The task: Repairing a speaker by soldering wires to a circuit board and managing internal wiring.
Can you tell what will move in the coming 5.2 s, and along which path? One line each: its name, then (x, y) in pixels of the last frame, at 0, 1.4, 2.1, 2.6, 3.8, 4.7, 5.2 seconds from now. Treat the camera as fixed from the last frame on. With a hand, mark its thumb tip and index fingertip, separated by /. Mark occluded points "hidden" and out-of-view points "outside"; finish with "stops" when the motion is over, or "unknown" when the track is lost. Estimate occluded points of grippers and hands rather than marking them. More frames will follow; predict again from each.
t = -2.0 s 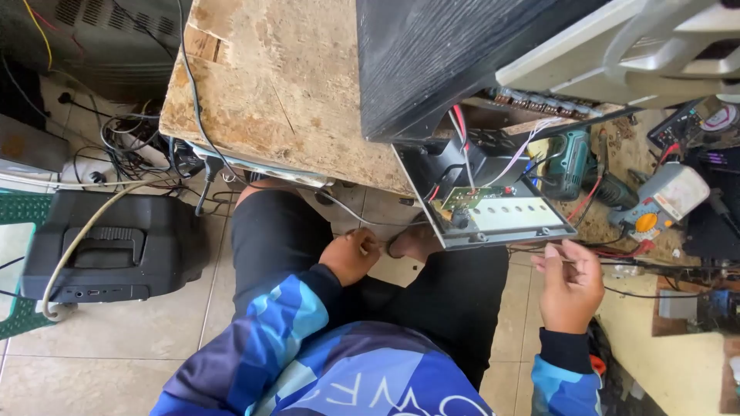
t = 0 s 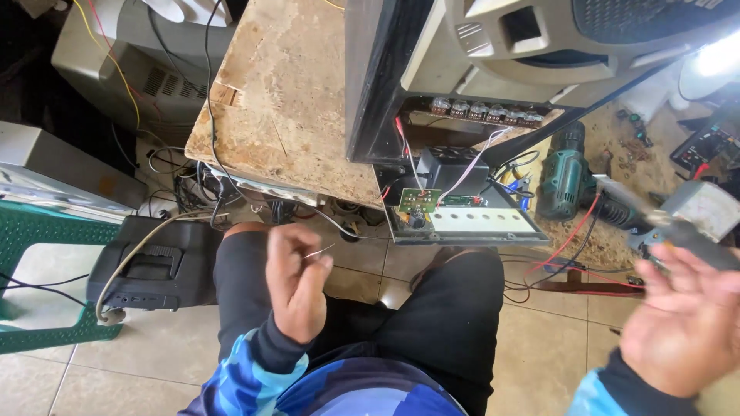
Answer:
soldering iron: (687, 237) (521, 222) (518, 219) (515, 219) (517, 217) outside outside
short piece of solder wire: (319, 251) (400, 200) (401, 199) (400, 200) (400, 200) (400, 213) (393, 221)
left hand: (317, 259)/(311, 245) (385, 209)/(385, 198) (388, 210)/(386, 201) (388, 210)/(387, 201) (387, 210)/(386, 203) (386, 223)/(384, 220) unknown
right hand: (686, 294)/(692, 270) (549, 229)/(537, 217) (541, 224)/(530, 216) (539, 223)/(530, 214) (545, 222)/(536, 212) outside outside

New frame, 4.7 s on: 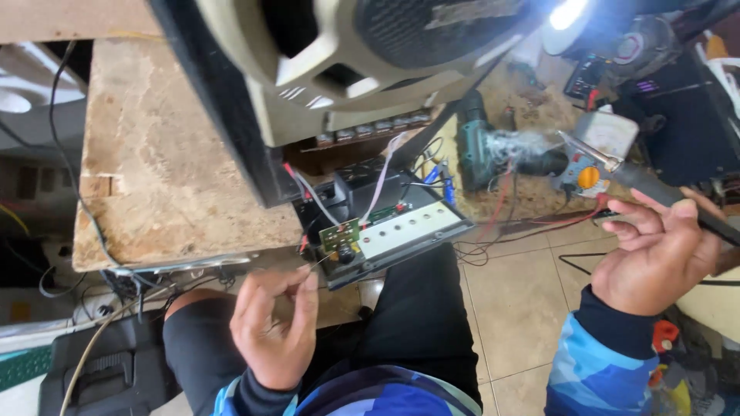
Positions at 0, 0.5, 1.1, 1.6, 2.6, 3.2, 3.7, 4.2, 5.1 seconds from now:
soldering iron: (653, 188) (729, 198) (702, 169) (693, 183) outside (506, 214) (454, 239) (450, 243) (449, 242)
right hand: (686, 208)/(665, 219) outside (707, 171)/(698, 170) (719, 185)/(708, 198) outside (534, 223)/(521, 207) (475, 247)/(471, 228) (469, 251)/(465, 231) (465, 249)/(462, 230)

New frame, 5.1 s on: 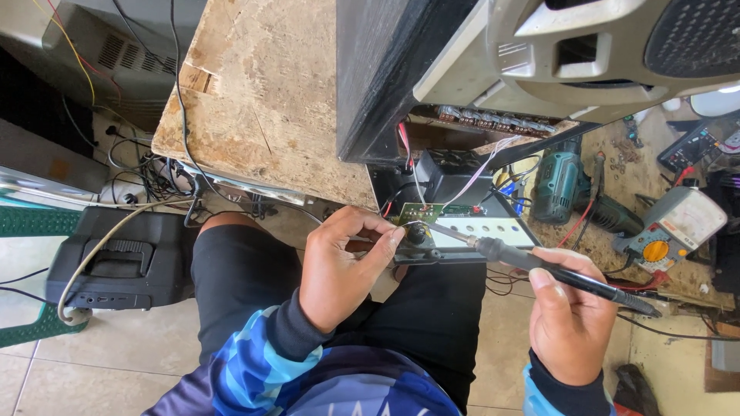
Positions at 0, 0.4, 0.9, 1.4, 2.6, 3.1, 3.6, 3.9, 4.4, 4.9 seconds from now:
soldering iron: (523, 260) (523, 263) (524, 263) (523, 263) (527, 269) (528, 269) (534, 269) (587, 275) (664, 324) (689, 382)
short piece of solder wire: (412, 224) (412, 228) (412, 228) (413, 228) (415, 231) (416, 232) (416, 231) (340, 245) hidden hidden
left hand: (398, 234)/(393, 237) (398, 238)/(391, 241) (400, 238)/(393, 241) (400, 236)/(395, 242) (407, 241)/(400, 242) (409, 241)/(401, 243) (405, 239)/(398, 244) (336, 255)/(330, 263) (343, 269)/(338, 271) (362, 276)/(355, 277)
right hand: (541, 273)/(541, 253) (545, 278)/(546, 259) (545, 278)/(542, 259) (543, 278)/(542, 258) (548, 285)/(547, 265) (546, 283)/(547, 263) (557, 287)/(557, 265) (611, 298)/(611, 277) (684, 350)/(677, 326) (697, 413)/(681, 399)

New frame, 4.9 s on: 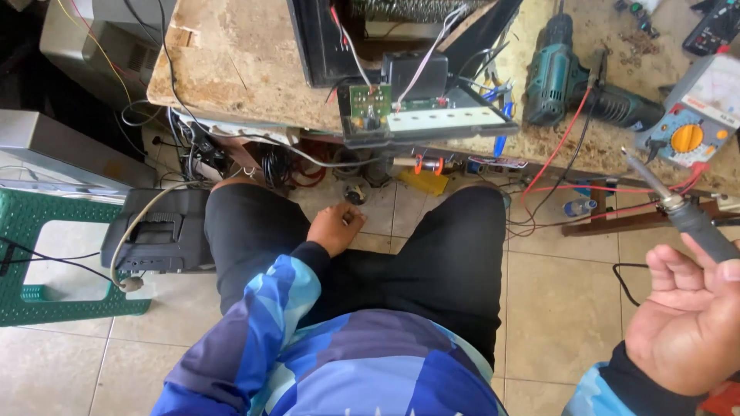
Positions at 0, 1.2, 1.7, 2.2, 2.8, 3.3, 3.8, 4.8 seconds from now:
soldering iron: (708, 236) (689, 214) (636, 103) (612, 70) (577, 95) (584, 82) (587, 75) (591, 72)
black wire with red tip: (332, 91) (332, 91) (332, 91) (332, 91) (332, 91) (332, 91) (332, 91) (326, 65)
left hand: (363, 217)/(358, 220) (358, 217)/(353, 219) (349, 208)/(346, 210) (277, 77)/(279, 66) outside outside (317, 53)/(330, 40) (327, 55)/(327, 53)
right hand: (721, 267)/(703, 259) (701, 244)/(726, 230) (613, 119)/(618, 109) (571, 86)/(589, 71) (554, 93)/(569, 78) (553, 93)/(567, 78) (553, 91)/(569, 76) (557, 88)/(572, 75)

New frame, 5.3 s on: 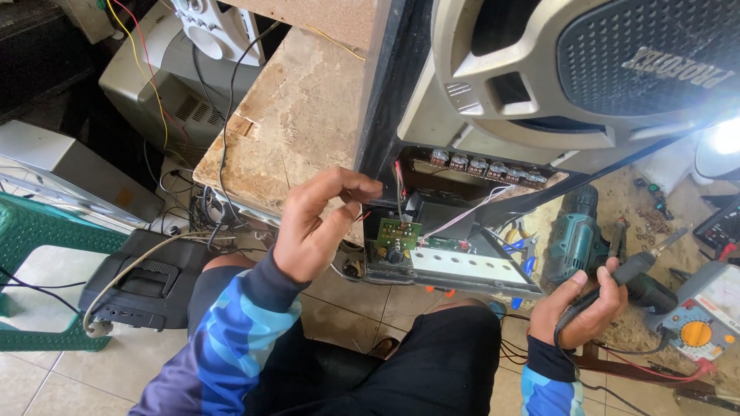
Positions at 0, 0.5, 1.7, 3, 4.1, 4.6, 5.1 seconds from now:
soldering iron: (619, 276) (622, 277) (619, 278) (618, 273) outside outside outside
spliced red and grey wires: (399, 176) (403, 193) (395, 184) (397, 179) (396, 189) stops
left hand: (351, 203)/(377, 188) (394, 171)/(402, 174) (384, 177)/(380, 165) (385, 179)/(383, 171) (270, 203)/(273, 192) unknown
right hand: (584, 277)/(601, 271) (585, 279)/(600, 273) (584, 280)/(598, 273) (582, 277)/(596, 270) outside outside (725, 292)/outside

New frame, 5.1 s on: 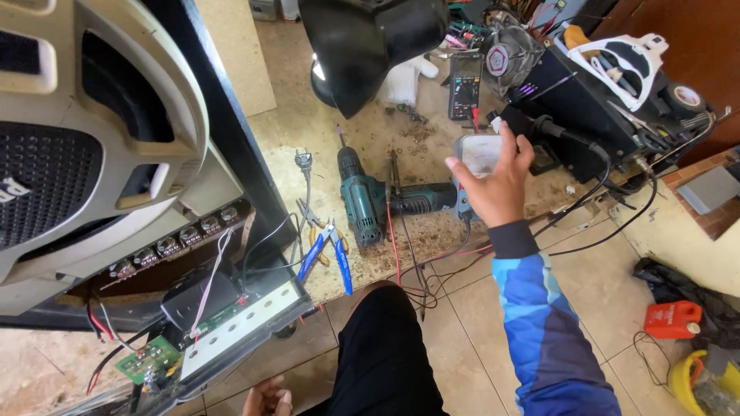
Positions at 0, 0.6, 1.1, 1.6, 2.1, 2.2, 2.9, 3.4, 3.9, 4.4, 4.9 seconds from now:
pair of multimeter probes: (392, 177) (392, 177) (396, 188) (319, 319) (314, 322) (309, 332) (335, 347) (356, 360) (335, 405) (345, 361) (342, 368)
grey power cord with plug: hidden hidden hidden outside outside outside (328, 398) outside (287, 375) (300, 357) (305, 354)
right hand: (458, 164)/(507, 127) (401, 171)/(413, 152) (378, 218)/(389, 190) (296, 326)/(284, 335) (291, 326)/(298, 333) (282, 339)/(277, 350) outside/(346, 400) (335, 394)/(329, 375) outside (330, 396)/(318, 375) (330, 400)/(317, 378)

